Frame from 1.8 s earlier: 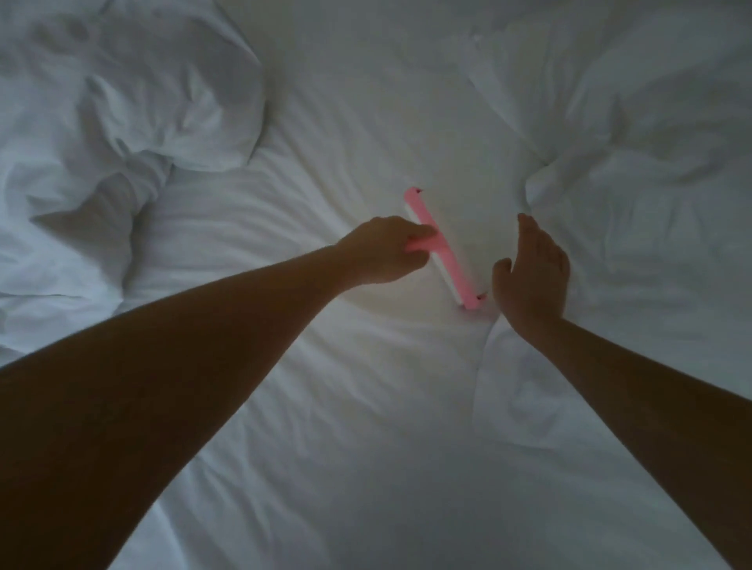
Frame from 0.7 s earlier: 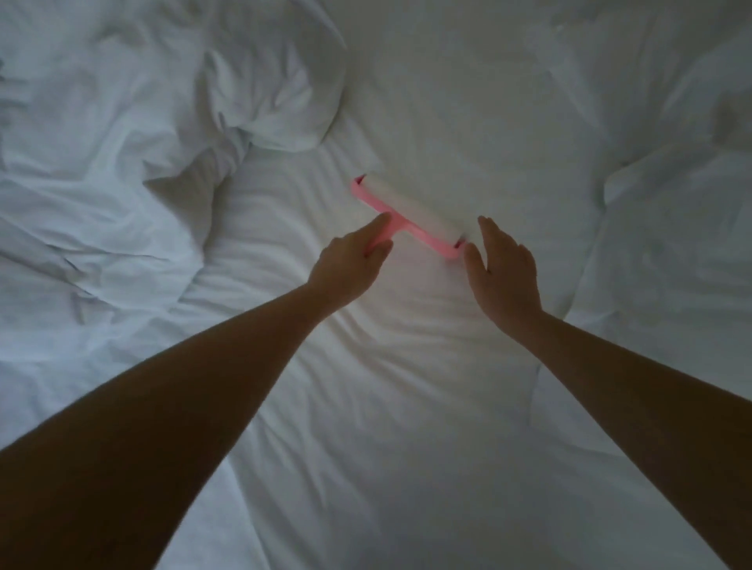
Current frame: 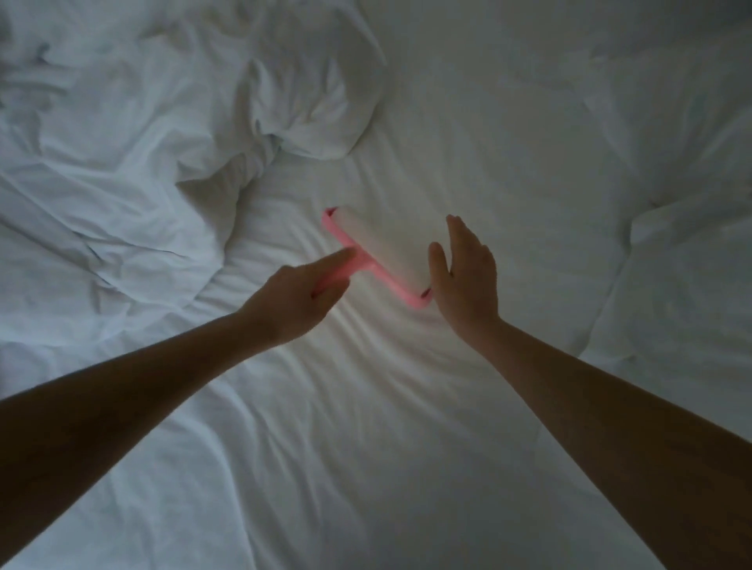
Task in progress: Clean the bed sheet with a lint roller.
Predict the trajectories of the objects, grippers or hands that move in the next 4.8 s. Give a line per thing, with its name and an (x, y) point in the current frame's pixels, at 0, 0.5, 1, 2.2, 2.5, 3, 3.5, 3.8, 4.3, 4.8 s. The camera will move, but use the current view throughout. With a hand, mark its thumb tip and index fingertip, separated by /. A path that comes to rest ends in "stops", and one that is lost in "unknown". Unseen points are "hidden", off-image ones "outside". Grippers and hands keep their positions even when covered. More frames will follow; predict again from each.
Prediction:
pink lint roller: (374, 256) (431, 169) (391, 227) (215, 561) (250, 459) outside (150, 549) (150, 548) (155, 535) outside
left hand: (351, 276)/(367, 240) (413, 190)/(414, 160) (373, 253)/(372, 218) outside/(199, 538) (240, 491)/(241, 443) outside outside/(125, 533) outside/(132, 530) outside/(132, 523) outside
right hand: (435, 243)/(451, 214) (467, 228)/(479, 204) (436, 257)/(447, 229) (316, 522)/(329, 465) (316, 553)/(329, 496) outside outside outside outside outside/(242, 568)

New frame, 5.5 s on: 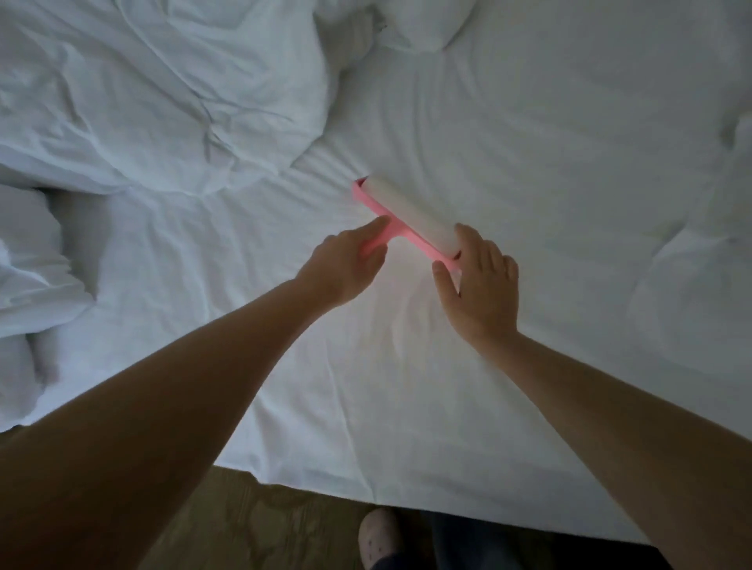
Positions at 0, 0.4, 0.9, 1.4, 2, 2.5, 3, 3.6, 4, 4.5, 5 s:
pink lint roller: (405, 223) (531, 93) (532, 54) outside outside outside outside outside outside outside outside
left hand: (381, 240)/(391, 206) (514, 107)/(510, 84) (523, 64)/(513, 49) outside outside outside outside outside outside outside outside
right hand: (440, 263)/(458, 233) (574, 174)/(580, 152) (583, 113)/(594, 93) (589, 67)/(599, 53) (606, 40)/(620, 28) (606, 44)/(623, 24) (604, 46)/(621, 24) stops

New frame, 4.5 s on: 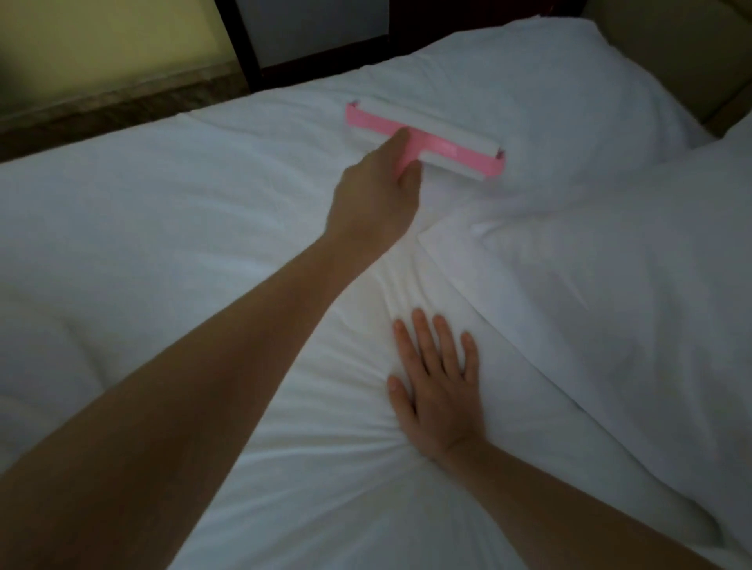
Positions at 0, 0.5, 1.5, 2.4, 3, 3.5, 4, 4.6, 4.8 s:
pink lint roller: (422, 140) (270, 239) (310, 160) (377, 157) (303, 415) outside outside hidden hidden
left hand: (411, 159)/(410, 129) (270, 269)/(251, 235) (314, 187)/(289, 155) (374, 172)/(362, 138) (306, 462)/(287, 392) outside outside unknown
right hand: (394, 371)/(403, 317) (394, 369)/(403, 318) (395, 368)/(404, 316) (397, 366)/(404, 314) (375, 464)/(368, 398) outside outside unknown

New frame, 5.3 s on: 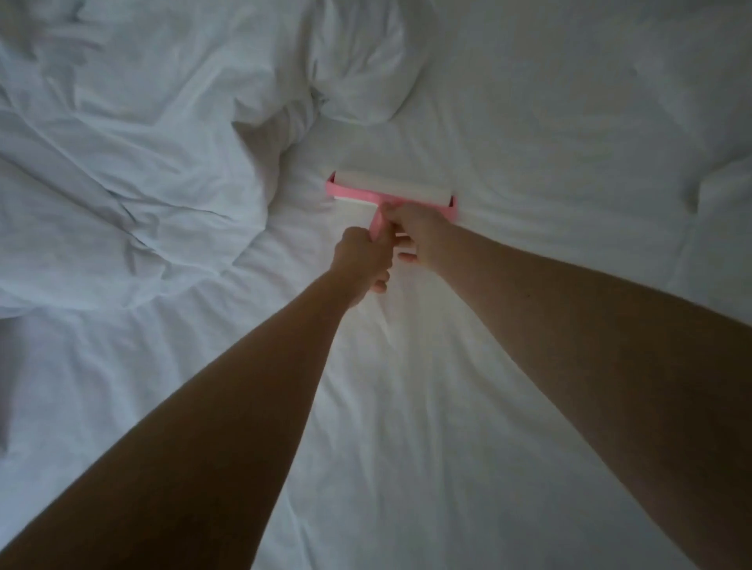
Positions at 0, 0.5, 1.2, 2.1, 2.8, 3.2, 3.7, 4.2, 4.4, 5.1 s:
pink lint roller: (389, 197) (375, 241) outside (223, 267) (142, 503) outside outside (161, 569) (264, 498) (467, 234)
left hand: (390, 208)/(392, 247) (377, 262)/(375, 303) outside (232, 284)/(255, 314) (133, 547)/(157, 566) outside outside outside (248, 509)/(225, 555) (456, 251)/(436, 272)
right hand: (380, 210)/(377, 220) (364, 256)/(369, 263) outside (227, 292)/(216, 298) (127, 535)/(133, 534) outside outside outside outside (475, 327)/(492, 286)

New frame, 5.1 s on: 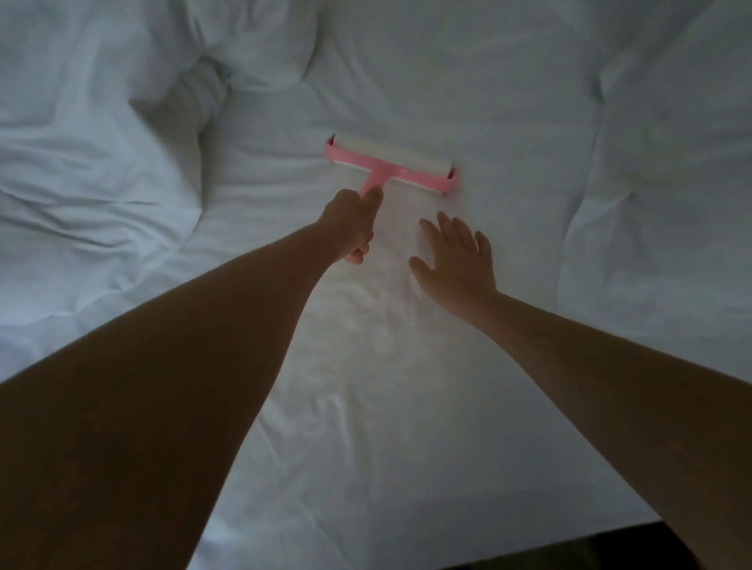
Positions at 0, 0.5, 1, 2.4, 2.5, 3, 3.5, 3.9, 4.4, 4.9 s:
pink lint roller: (388, 166) (427, 65) (452, 9) (434, 191) (426, 201) (294, 283) (499, 288) (295, 320) (552, 340) (464, 361)
left hand: (379, 183)/(371, 213) (418, 78)/(411, 111) (441, 24)/(435, 57) (414, 205)/(397, 239) (405, 216)/(389, 245) (247, 294)/(210, 316) (449, 264)/(414, 302) (232, 293)/(208, 332) (490, 318)/(462, 359) (406, 337)/(372, 377)
right hand: (416, 254)/(425, 213) (448, 157)/(467, 124) (464, 111)/(479, 92) (482, 181)/(488, 165) (481, 197)/(484, 181) (398, 223)/(419, 202) (543, 253)/(551, 222) (542, 276)/(539, 241) (594, 255)/(578, 230) (560, 313)/(549, 280)

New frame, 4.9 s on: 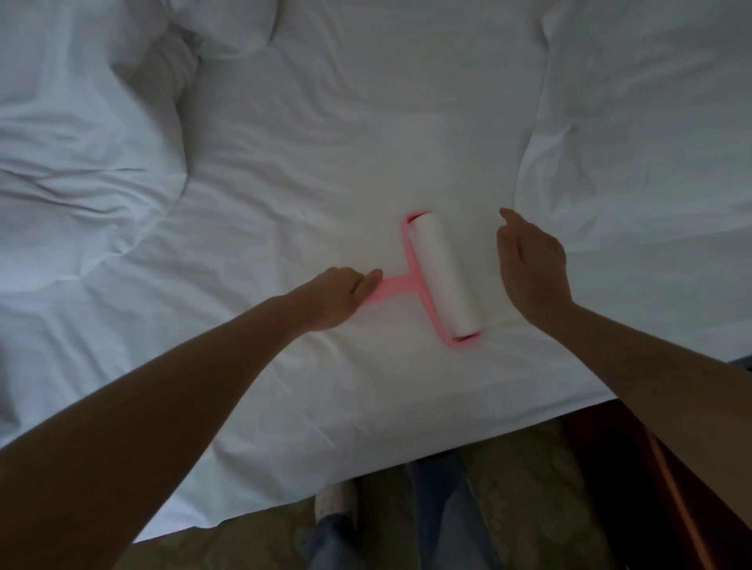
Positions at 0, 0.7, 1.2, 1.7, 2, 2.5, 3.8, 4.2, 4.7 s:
pink lint roller: (432, 280) (299, 351) (243, 388) (203, 342) (271, 310) (136, 336) (270, 158) (245, 228) (182, 340)
left hand: (381, 266)/(354, 301) (242, 329)/(209, 368) (186, 373)/(153, 415) (129, 335)/(94, 389) (216, 300)/(188, 343) (65, 339)/(15, 400) (233, 179)/(253, 203) (193, 271)/(199, 270) (126, 390)/(140, 393)
right hand: (508, 227)/(503, 207) (385, 282)/(398, 244) (365, 306)/(380, 270) (285, 275)/(297, 242) (334, 243)/(336, 217) (309, 238)/(314, 212) (327, 170)/(334, 149) (293, 212)/(302, 182) (164, 338)/(199, 288)

